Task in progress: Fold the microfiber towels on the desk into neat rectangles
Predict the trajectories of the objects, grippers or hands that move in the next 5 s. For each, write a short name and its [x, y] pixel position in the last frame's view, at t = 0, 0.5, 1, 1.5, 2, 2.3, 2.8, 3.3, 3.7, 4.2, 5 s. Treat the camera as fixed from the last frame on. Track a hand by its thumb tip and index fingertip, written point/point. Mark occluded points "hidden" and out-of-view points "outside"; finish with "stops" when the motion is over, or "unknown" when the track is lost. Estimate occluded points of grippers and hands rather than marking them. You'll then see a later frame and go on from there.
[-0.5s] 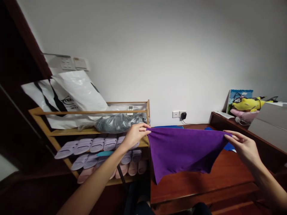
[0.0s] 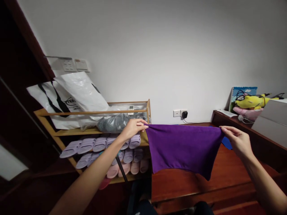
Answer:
purple microfiber towel: [183, 149] [182, 151] [181, 152] [178, 153] [180, 165] [182, 174] [177, 163] [176, 165] [177, 167] [179, 169] [176, 163]
left hand: [149, 128]/[148, 126] [149, 126]/[148, 125] [149, 128]/[149, 125] [146, 129]/[144, 129] [135, 141]/[132, 139] [145, 145]/[144, 145] [153, 144]/[154, 144] [168, 154]/[168, 146] [165, 165]/[168, 152] [163, 191]/[164, 176] [166, 151]/[164, 144]
right hand: [223, 130]/[221, 126] [222, 134]/[220, 132] [220, 134]/[218, 131] [222, 138]/[223, 137] [246, 142]/[248, 138] [221, 142]/[221, 141] [198, 142]/[197, 142] [180, 151]/[181, 145] [179, 160]/[180, 150] [205, 192]/[202, 178] [182, 150]/[184, 144]

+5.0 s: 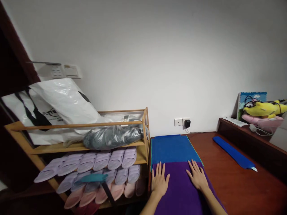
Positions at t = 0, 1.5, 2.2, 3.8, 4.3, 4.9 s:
purple microfiber towel: [180, 190] outside outside [177, 166] [178, 167] [179, 171]
left hand: [167, 173]/[164, 162] [158, 209]/[158, 203] [151, 186]/[149, 182] [158, 144]/[157, 144] [169, 156]/[168, 149] [173, 198]/[174, 180]
right hand: [187, 170]/[189, 161] [221, 208]/[221, 204] [244, 184]/[238, 179] [195, 145]/[195, 145] [174, 155]/[175, 150] [186, 186]/[185, 174]

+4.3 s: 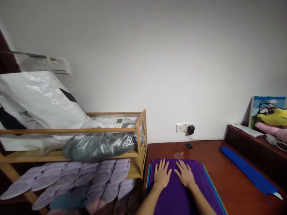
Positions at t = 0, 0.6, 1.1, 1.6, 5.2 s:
purple microfiber towel: [180, 186] [183, 197] [182, 211] [178, 186] [172, 172]
royal blue microfiber towel: [248, 170] [248, 170] [248, 170] [248, 170] outside
left hand: [170, 171]/[169, 162] outside/[175, 210] outside outside/[167, 199] outside/[157, 202]
right hand: [176, 170]/[177, 162] outside/[190, 199] outside [194, 214]/[197, 196] outside

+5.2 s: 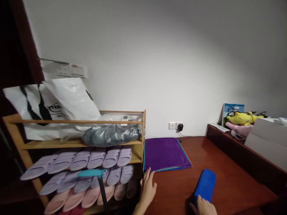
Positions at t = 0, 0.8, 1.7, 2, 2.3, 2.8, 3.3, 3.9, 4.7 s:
royal blue microfiber towel: [205, 188] [186, 196] [176, 180] [186, 193] [183, 191] [185, 206] [179, 200] [194, 206] [179, 214]
left hand: [151, 185]/[154, 172] [168, 196]/[170, 191] [174, 198]/[172, 183] [174, 198]/[172, 183] [173, 199]/[173, 189] [159, 202]/[164, 196] [176, 211]/[175, 193] [175, 212]/[174, 194] [153, 213]/[155, 213]
right hand: [189, 201]/[194, 202] [210, 206]/[201, 193] [184, 204]/[181, 190] [203, 193]/[201, 188] [187, 191]/[187, 180] [206, 194]/[204, 191] [176, 206]/[176, 191] [223, 199]/[220, 189] [190, 209]/[187, 192]

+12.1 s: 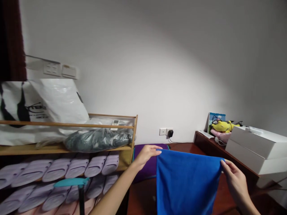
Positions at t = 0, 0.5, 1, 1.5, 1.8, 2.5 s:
royal blue microfiber towel: [187, 184] [171, 179] [169, 183] [173, 197] [169, 198] [159, 175]
left hand: [162, 152]/[163, 149] [146, 151]/[145, 150] [141, 156]/[137, 158] [127, 186]/[120, 186] [137, 177]/[134, 179] [144, 158]/[141, 162]
right hand: [222, 162]/[219, 158] [206, 158]/[203, 157] [206, 158]/[208, 160] [221, 177]/[218, 179] [206, 173]/[204, 176] [176, 162]/[177, 162]

